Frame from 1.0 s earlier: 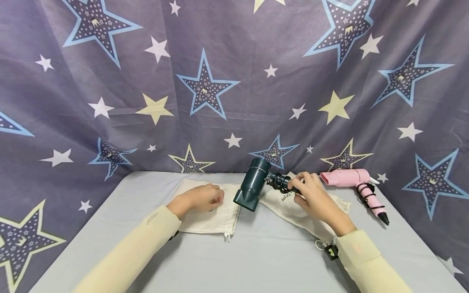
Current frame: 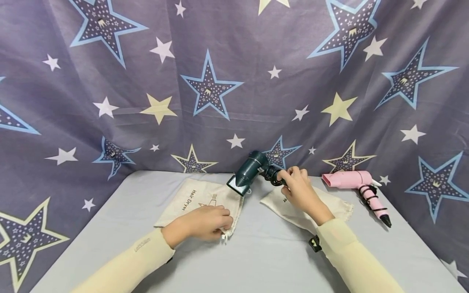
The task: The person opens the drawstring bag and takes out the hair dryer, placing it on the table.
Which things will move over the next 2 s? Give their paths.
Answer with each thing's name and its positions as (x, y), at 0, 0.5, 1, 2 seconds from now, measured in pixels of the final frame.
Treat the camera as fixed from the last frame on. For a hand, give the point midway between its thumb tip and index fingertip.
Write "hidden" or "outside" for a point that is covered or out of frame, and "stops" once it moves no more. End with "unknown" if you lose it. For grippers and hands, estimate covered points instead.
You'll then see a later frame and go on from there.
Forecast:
dark green hair dryer: (253, 169) (241, 169) (230, 172) (227, 175)
cream drawstring bag: (203, 205) (198, 209) (192, 211) (193, 213)
left hand: (215, 228) (193, 237) (176, 242) (177, 247)
right hand: (275, 183) (261, 182) (248, 184) (240, 191)

